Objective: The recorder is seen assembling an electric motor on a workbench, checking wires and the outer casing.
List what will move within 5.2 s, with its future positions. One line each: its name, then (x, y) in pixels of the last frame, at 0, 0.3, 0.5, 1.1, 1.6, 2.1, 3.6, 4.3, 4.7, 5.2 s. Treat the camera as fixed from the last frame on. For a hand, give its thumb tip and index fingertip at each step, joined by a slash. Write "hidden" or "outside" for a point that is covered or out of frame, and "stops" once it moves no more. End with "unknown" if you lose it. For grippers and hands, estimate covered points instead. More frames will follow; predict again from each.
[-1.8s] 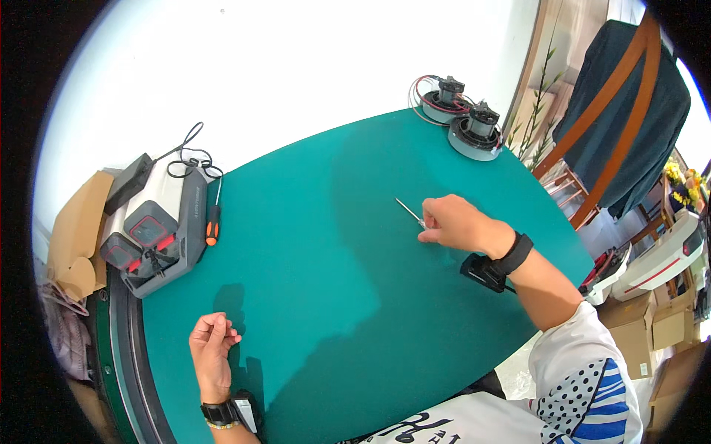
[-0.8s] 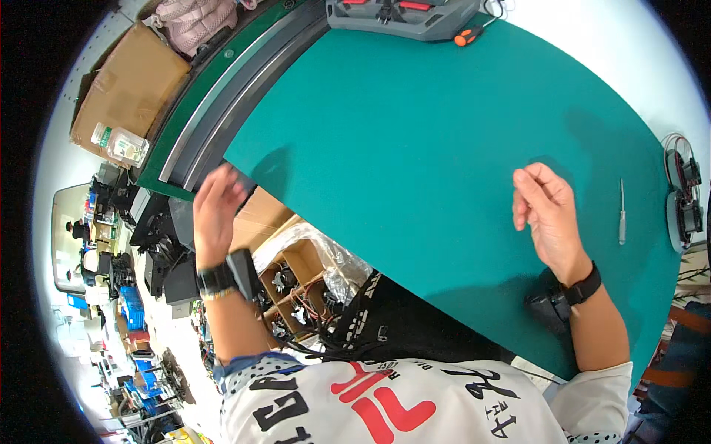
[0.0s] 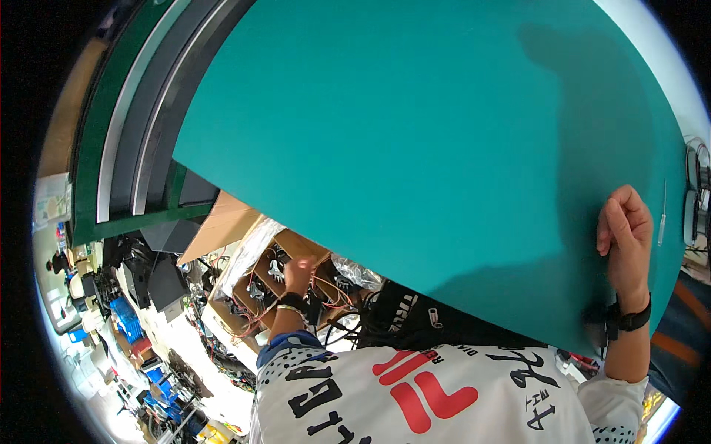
electric motor with silver casing and loose wires: hidden hidden hidden hidden hidden (261, 243) (655, 113) (655, 109) (656, 110) (667, 119)
left hand: (312, 261)/(307, 263) (334, 264)/(327, 255) (341, 226)/(334, 216) (369, 145)/(362, 133) (326, 136)/(312, 125) (245, 243)/(226, 242) (670, 107)/(653, 89) (641, 136)/(629, 116) (635, 156)/(636, 144) (623, 153)/(625, 142)
right hand: (610, 198)/(608, 213) (604, 197)/(602, 211) (602, 203)/(602, 214) (587, 190)/(579, 201) (574, 194)/(563, 199) (564, 189)/(553, 195) (643, 149)/(650, 141) (636, 153)/(650, 138) (647, 151)/(646, 137) (656, 153)/(637, 141)

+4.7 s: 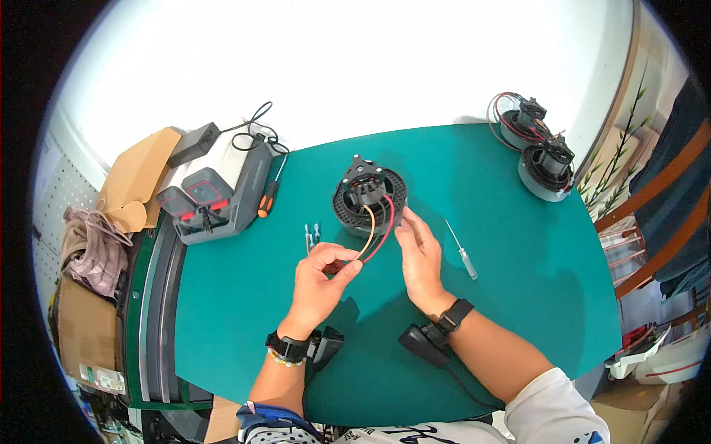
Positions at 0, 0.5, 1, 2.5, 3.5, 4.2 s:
electric motor with silver casing and loose wires: (370, 198) (367, 201) (370, 196) (360, 200) (355, 202) (346, 206)
left hand: (359, 265)/(356, 255) (349, 274)/(341, 268) (258, 264)/(257, 264) (294, 277)/(302, 264) (294, 282)/(308, 283) (295, 298)/(299, 281)
right hand: (397, 229)/(404, 211) (363, 247)/(354, 254) (372, 245)/(365, 262) (367, 259)/(353, 270) (369, 253)/(357, 265) (370, 255)/(361, 267)

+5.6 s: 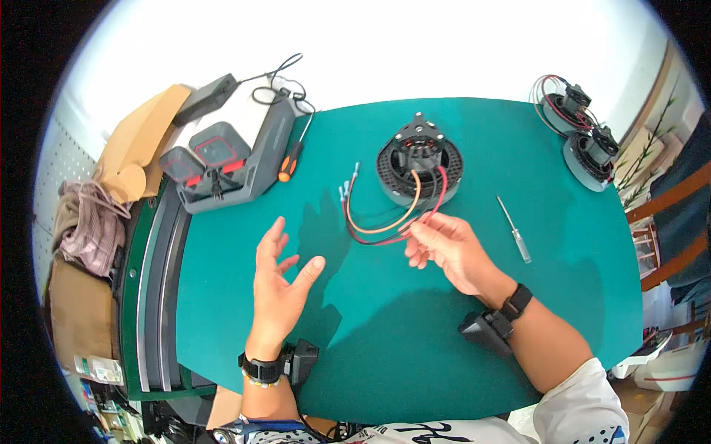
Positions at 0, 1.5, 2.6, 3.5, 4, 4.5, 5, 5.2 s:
electric motor with silver casing and loose wires: (420, 164) (429, 164) (429, 167) (424, 197) (427, 221) (429, 223) (435, 233) (438, 232)
left hand: (319, 258)/(283, 219) (429, 158)/(431, 168) (415, 126)/(379, 124) (410, 256)/(413, 199) (418, 295)/(426, 257) (411, 290)/(410, 244) (400, 268)/(394, 245) (389, 221)/(386, 185)
right hand: (416, 226)/(405, 234) (401, 238)/(391, 237) (398, 239)/(390, 235) (476, 190)/(472, 178) (483, 195)/(459, 209) (486, 194)/(467, 214) (494, 193)/(467, 202) (494, 192)/(471, 197)

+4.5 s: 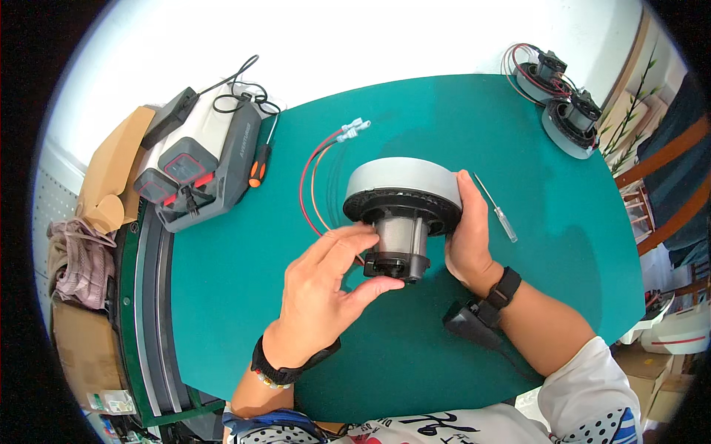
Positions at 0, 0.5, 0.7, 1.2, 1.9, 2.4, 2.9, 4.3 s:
electric motor with silver casing and loose wires: (402, 211) (412, 220) (415, 218) (417, 215) (421, 208) (394, 209) (390, 207) (375, 236)
left hand: (391, 283)/(383, 237) (374, 263)/(364, 240) (357, 214)/(350, 177) (367, 211)/(373, 188) (361, 192)/(386, 211) (342, 205)/(351, 171) (333, 227)/(349, 159) (355, 259)/(350, 184)
right hand: (461, 172)/(443, 196) (470, 171)/(442, 183) (471, 169)/(446, 178) (474, 166)/(444, 174) (481, 165)/(441, 169) (473, 176)/(432, 159) (447, 208)/(441, 151) (407, 241)/(410, 174)

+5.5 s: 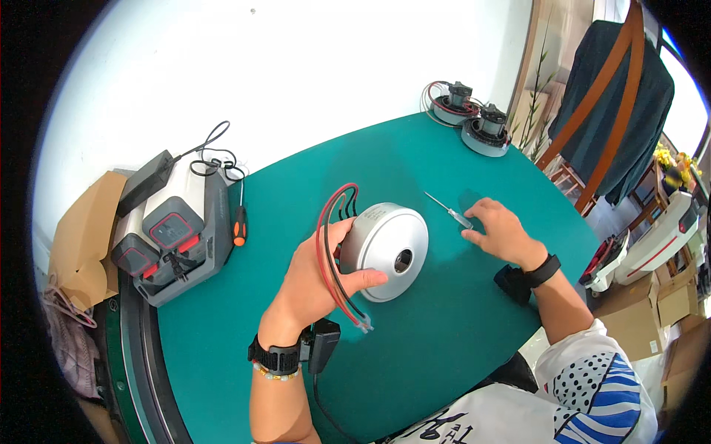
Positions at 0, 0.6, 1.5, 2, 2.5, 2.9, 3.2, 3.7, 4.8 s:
electric motor with silver casing and loose wires: (384, 251) (386, 250) (384, 251) (382, 252) (386, 250) (387, 249) (382, 254) (363, 259) (361, 273)
small clear-handled screwdriver: (452, 213) (478, 219) (421, 244) (447, 211) (461, 193) (452, 208) stops
left hand: (390, 281)/(368, 226) (391, 277)/(362, 221) (390, 279)/(367, 221) (388, 280)/(363, 222) (390, 279)/(364, 218) (391, 279)/(363, 214) (372, 285)/(348, 225) (338, 255)/(326, 213) (368, 289)/(348, 235)
right hand: (466, 230)/(469, 217) (497, 211)/(496, 197) (426, 249)/(420, 234) (474, 188)/(470, 176) (475, 199)/(479, 198) (446, 222)/(449, 206) (401, 237)/(399, 217) (386, 265)/(397, 261) (381, 331)/(385, 315)

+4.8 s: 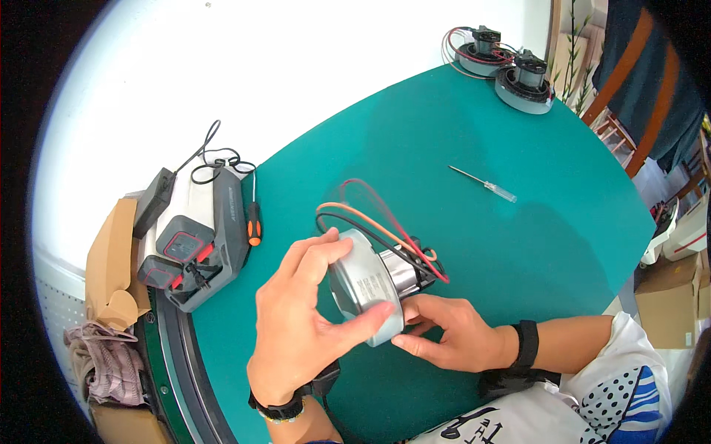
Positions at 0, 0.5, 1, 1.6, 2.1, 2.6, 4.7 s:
electric motor with silver casing and loose wires: (372, 283) (372, 286) (374, 288) (376, 286) (391, 294) (377, 293) (406, 286)
left hand: (378, 305)/(347, 247) (368, 288)/(349, 249) (348, 264)/(343, 254) (346, 241)/(353, 228) (407, 318)/(371, 230) (390, 295)/(360, 224) (425, 302)/(378, 249)
right hand: (398, 344)/(404, 324) (395, 344)/(403, 326) (398, 347)/(403, 326) (416, 321)/(421, 315) (373, 238)/(370, 187) (414, 141)/(402, 98) (424, 315)/(411, 241)

